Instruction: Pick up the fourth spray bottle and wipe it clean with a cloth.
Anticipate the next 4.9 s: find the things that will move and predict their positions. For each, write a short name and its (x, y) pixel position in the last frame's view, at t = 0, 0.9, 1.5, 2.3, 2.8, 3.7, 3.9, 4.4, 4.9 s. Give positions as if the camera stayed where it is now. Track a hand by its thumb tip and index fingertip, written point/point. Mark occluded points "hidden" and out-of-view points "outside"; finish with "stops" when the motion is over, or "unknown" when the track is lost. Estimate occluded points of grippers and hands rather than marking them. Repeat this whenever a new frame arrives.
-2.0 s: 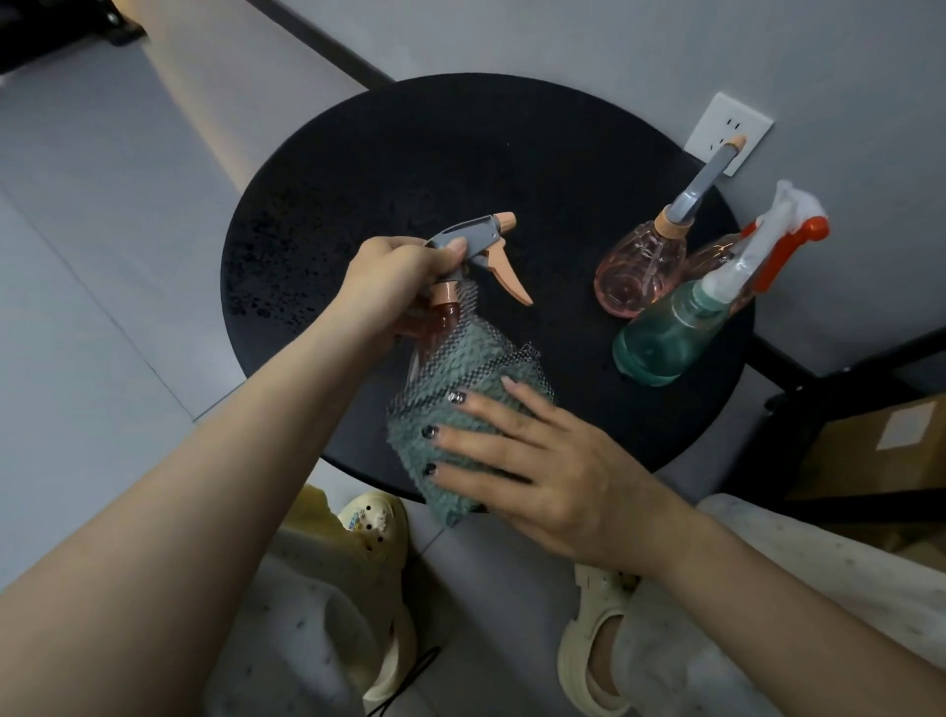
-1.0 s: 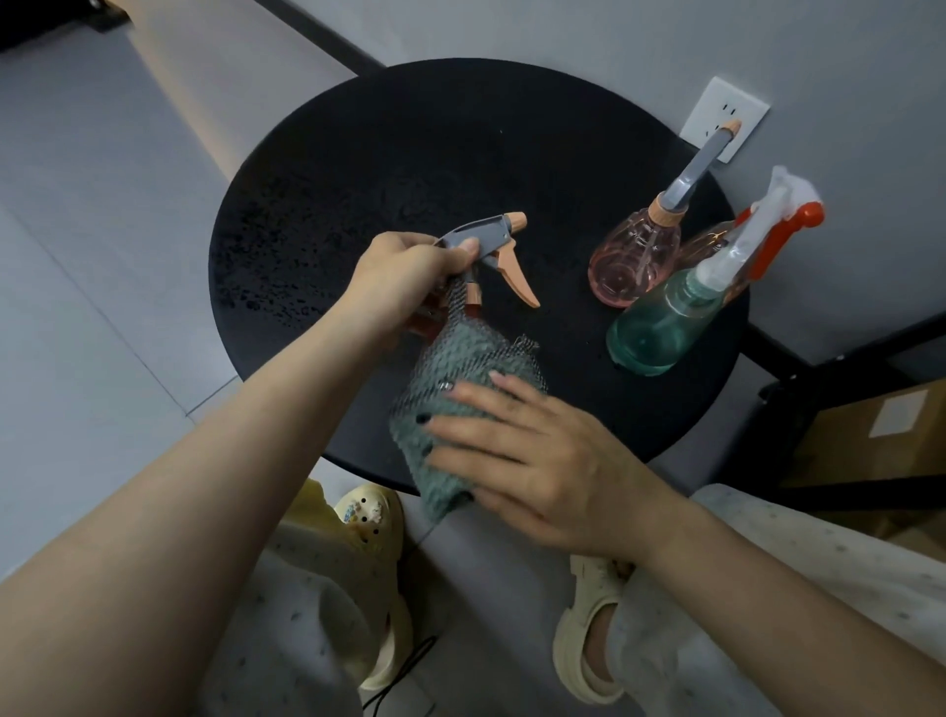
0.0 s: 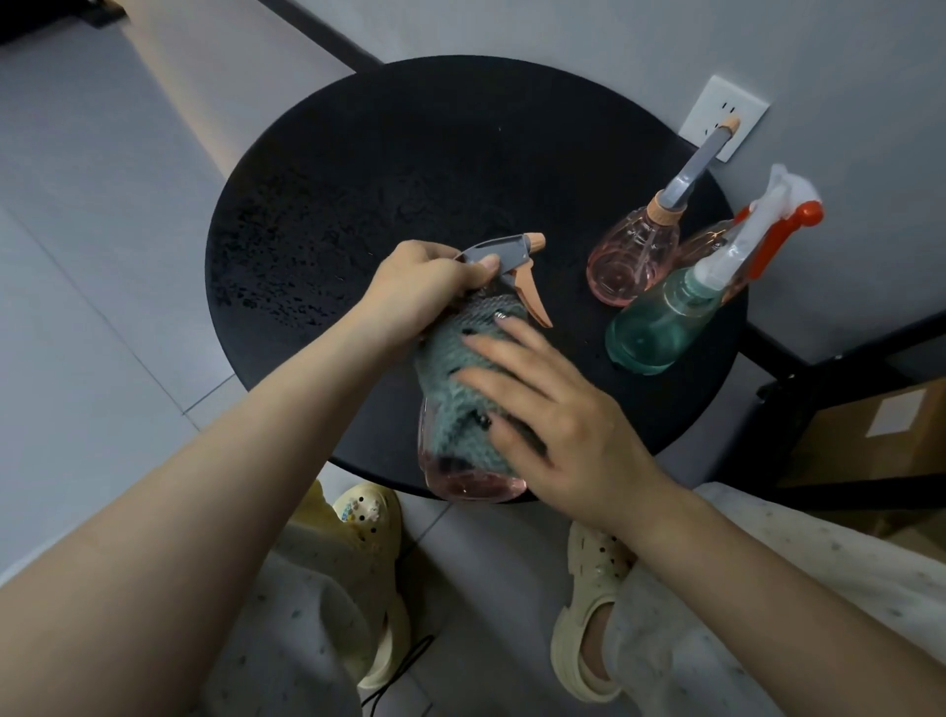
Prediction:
pink spray bottle with grey and peach head: (470, 377) (457, 382) (461, 347) (455, 339) (440, 318) (432, 317) (450, 337) (476, 338) (452, 340)
green cleaning cloth: (463, 381) (478, 364) (451, 390) (451, 386) (447, 377) (451, 382) (467, 365) (547, 397) (499, 344)
left hand: (496, 261)/(490, 288) (496, 255)/(495, 272) (487, 245)/(483, 267) (474, 240)/(467, 262) (451, 227)/(452, 244) (451, 211)/(443, 235) (466, 216)/(461, 235) (483, 211)/(489, 234) (504, 247)/(489, 262)
right hand: (485, 405)/(460, 363) (501, 371)/(478, 315) (470, 428)/(435, 396) (479, 420)/(441, 381) (471, 436)/(432, 399) (473, 443)/(432, 413) (488, 393)/(460, 329) (529, 340)/(481, 355) (501, 358)/(497, 291)

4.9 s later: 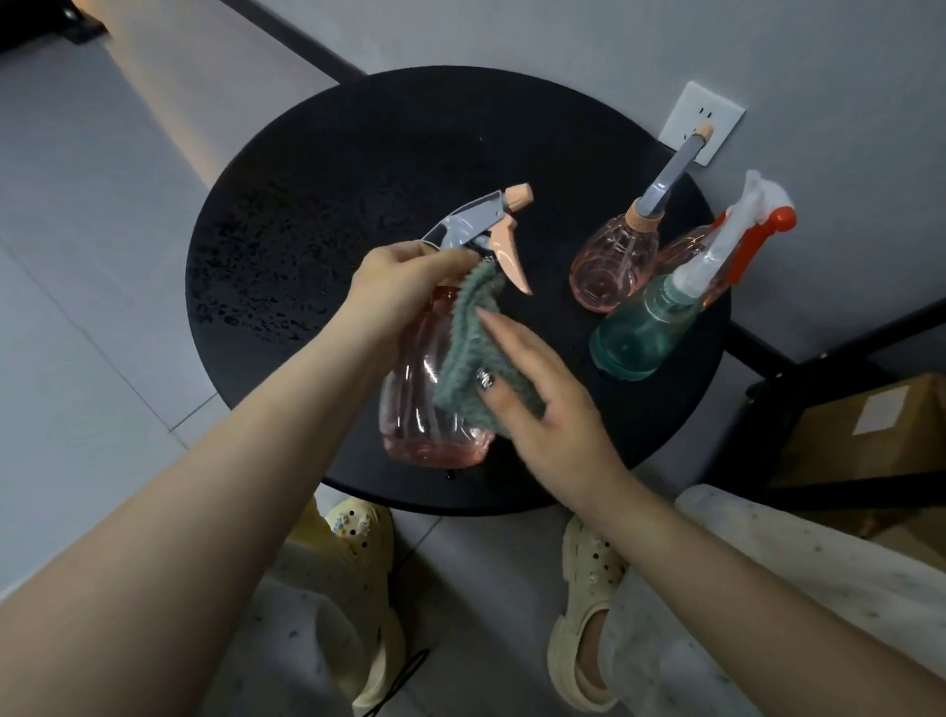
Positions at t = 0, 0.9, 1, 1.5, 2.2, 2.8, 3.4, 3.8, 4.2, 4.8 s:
pink spray bottle with grey and peach head: (432, 355) (453, 333) (452, 325) (457, 351) (456, 348) (437, 321) (443, 326) (451, 340) (440, 327) (446, 357)
green cleaning cloth: (476, 359) (460, 359) (452, 366) (466, 359) (459, 365) (440, 381) (440, 374) (451, 362) (437, 375) (475, 353)
left hand: (481, 260)/(467, 275) (476, 249)/(473, 266) (475, 243)/(467, 269) (503, 246)/(487, 279) (493, 245)/(479, 280) (471, 231)/(465, 279) (479, 239)/(459, 282) (486, 241)/(470, 286) (475, 241)/(462, 281) (489, 244)/(474, 283)
right hand: (478, 373)/(473, 306) (480, 389)/(453, 330) (465, 417)/(435, 371) (489, 374)/(466, 312) (487, 390)/(450, 345) (466, 433)/(426, 412) (469, 424)/(429, 389) (483, 400)/(445, 356) (468, 427)/(430, 385) (498, 363)/(482, 301)

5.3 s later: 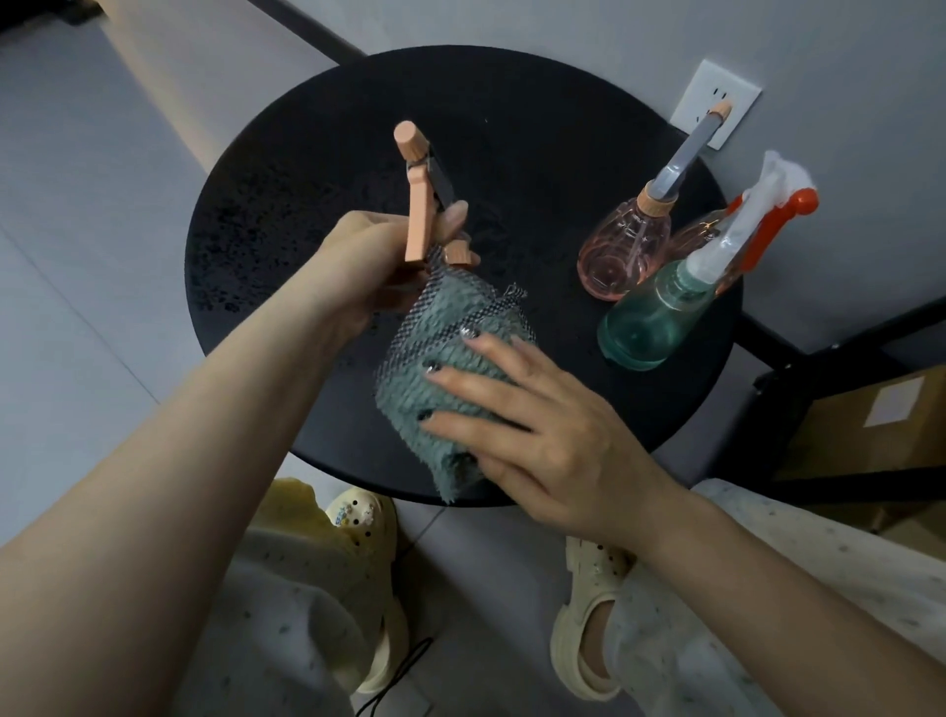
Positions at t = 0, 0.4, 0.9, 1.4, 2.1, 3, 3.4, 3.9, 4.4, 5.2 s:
pink spray bottle with grey and peach head: (446, 303) (452, 345) (450, 305) (442, 303) (468, 317) (451, 274) (461, 330) (470, 283) (487, 340) (393, 328)
green cleaning cloth: (443, 370) (475, 345) (451, 353) (452, 355) (545, 363) (454, 341) (489, 328) (464, 351) (506, 327) (472, 362)
left hand: (482, 212)/(480, 256) (498, 227)/(488, 271) (481, 214)/(472, 250) (474, 210)/(473, 246) (476, 171)/(477, 203) (475, 204)/(481, 219) (492, 241)/(519, 242) (499, 220)/(488, 240) (497, 232)/(501, 261) (390, 227)/(406, 235)
right hand: (474, 431)/(431, 399) (499, 365)/(480, 295) (478, 405)/(447, 347) (475, 406)/(449, 343) (527, 315)/(488, 308) (475, 398)/(444, 344) (516, 340)/(494, 273) (489, 398)/(457, 358) (534, 332)/(516, 270) (499, 395)/(473, 355)

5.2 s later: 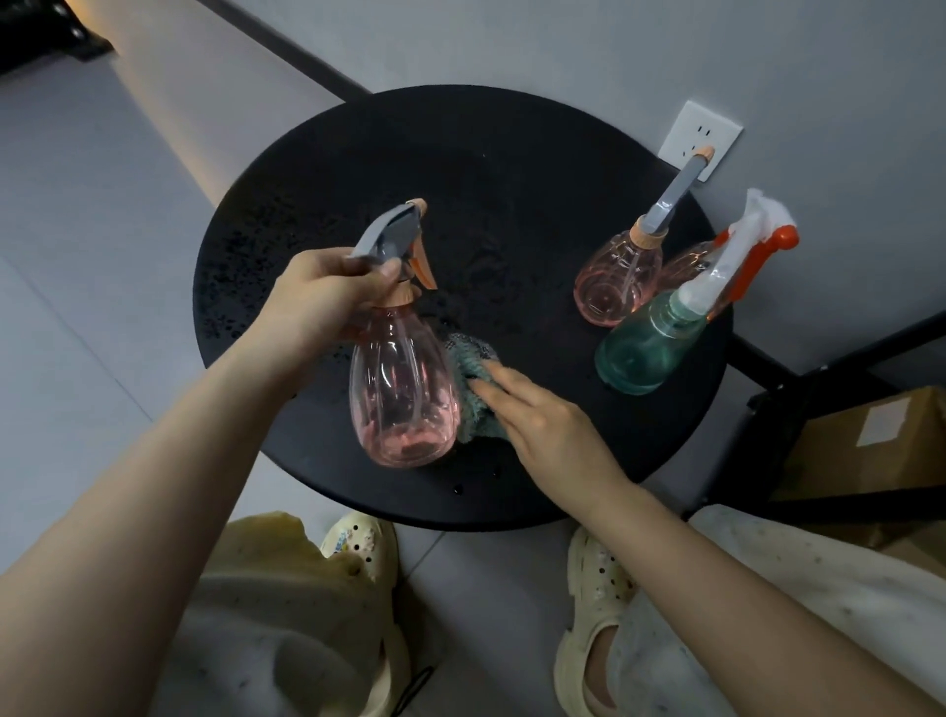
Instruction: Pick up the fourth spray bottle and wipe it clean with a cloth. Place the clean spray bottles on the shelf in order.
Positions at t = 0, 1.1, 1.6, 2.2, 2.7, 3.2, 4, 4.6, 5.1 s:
pink spray bottle with grey and peach head: (399, 358) (683, 370) outside outside outside outside stops
green cleaning cloth: (473, 387) (512, 436) stops
left hand: (397, 263)/(412, 270) (819, 282)/(778, 265) unknown
right hand: (500, 420)/(475, 382) (611, 413)/(719, 310) outside outside outside outside outside (718, 392)/(756, 335) (646, 322)/(689, 295)

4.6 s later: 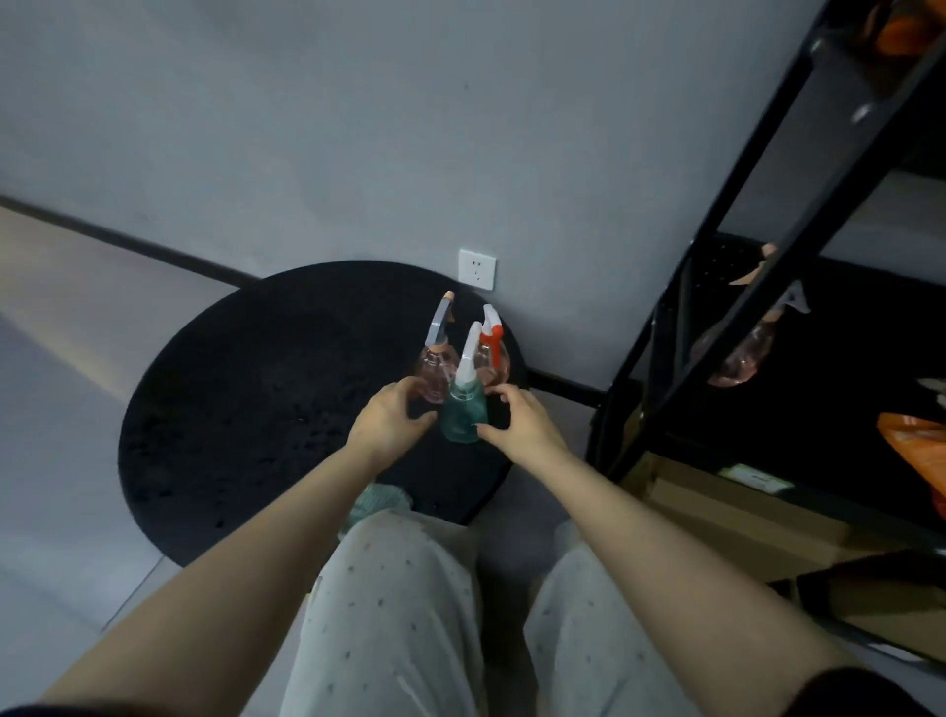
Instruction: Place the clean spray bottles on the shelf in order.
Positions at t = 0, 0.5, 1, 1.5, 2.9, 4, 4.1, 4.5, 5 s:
green spray bottle with white head: (464, 402) (460, 403) (503, 406) (715, 450) (820, 371) (812, 377) stops
pink spray bottle with grey and peach head: (436, 364) (436, 364) (436, 364) (436, 364) (436, 364) (436, 364) (440, 366) (435, 373) (458, 397)
left hand: (436, 412)/(427, 385) (428, 409)/(419, 384) (481, 411)/(479, 379) (682, 457)/(688, 410) (796, 403)/(800, 360) (420, 391)/(424, 357) (411, 381)/(413, 349) (403, 372)/(400, 345) (421, 379)/(423, 345)
right hand: (476, 425)/(493, 388) (448, 396)/(472, 372) (495, 398)/(509, 376) (729, 449)/(736, 408) (846, 379)/(893, 351) (448, 388)/(459, 362) (436, 379)/(450, 352) (427, 344)/(435, 335) (448, 361)/(456, 353)

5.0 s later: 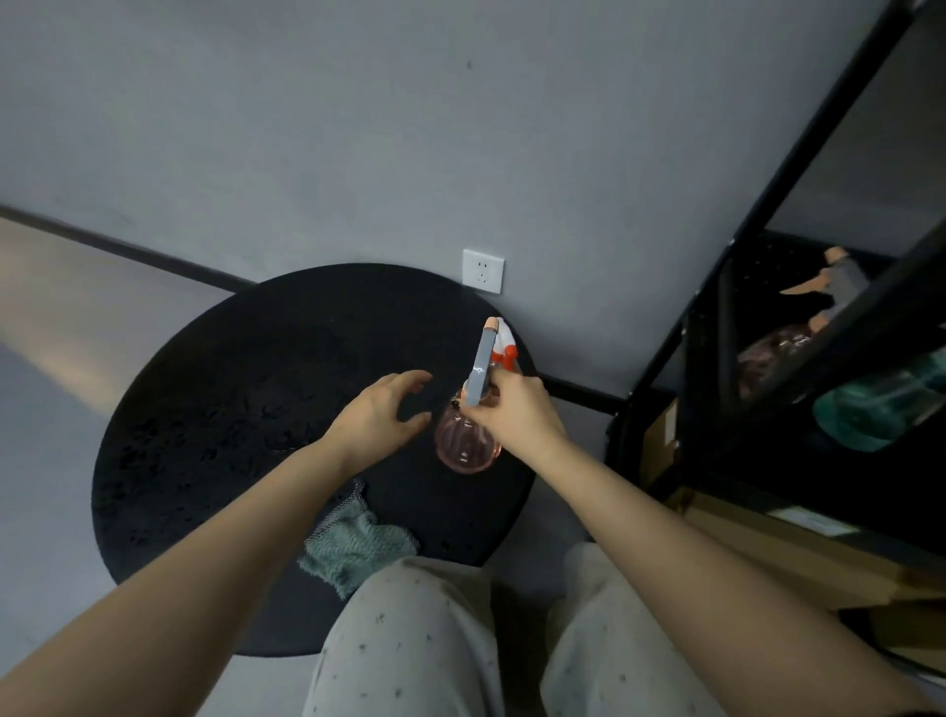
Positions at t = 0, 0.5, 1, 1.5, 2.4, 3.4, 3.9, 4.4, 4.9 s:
pink spray bottle with grey and peach head: (470, 426) (650, 500) (839, 487) (808, 432) stops
pink spray bottle with white and red head: (506, 359) (506, 359) (506, 359) (506, 359) (506, 359) (495, 376) (511, 399) (679, 482) outside
left hand: (428, 414)/(429, 371) (627, 486)/(639, 427) (847, 495)/(840, 455) (824, 454)/(822, 407) (649, 498)/(649, 431) (473, 405)/(467, 364) (481, 416)/(483, 375) (615, 483)/(634, 426) (909, 537)/(927, 455)
right hand: (459, 394)/(468, 381) (678, 480)/(680, 461) (889, 461)/(890, 448) (839, 399)/(841, 394) (725, 516)/(740, 452) (488, 382)/(514, 341) (501, 402)/(516, 366) (664, 495)/(682, 421) outside

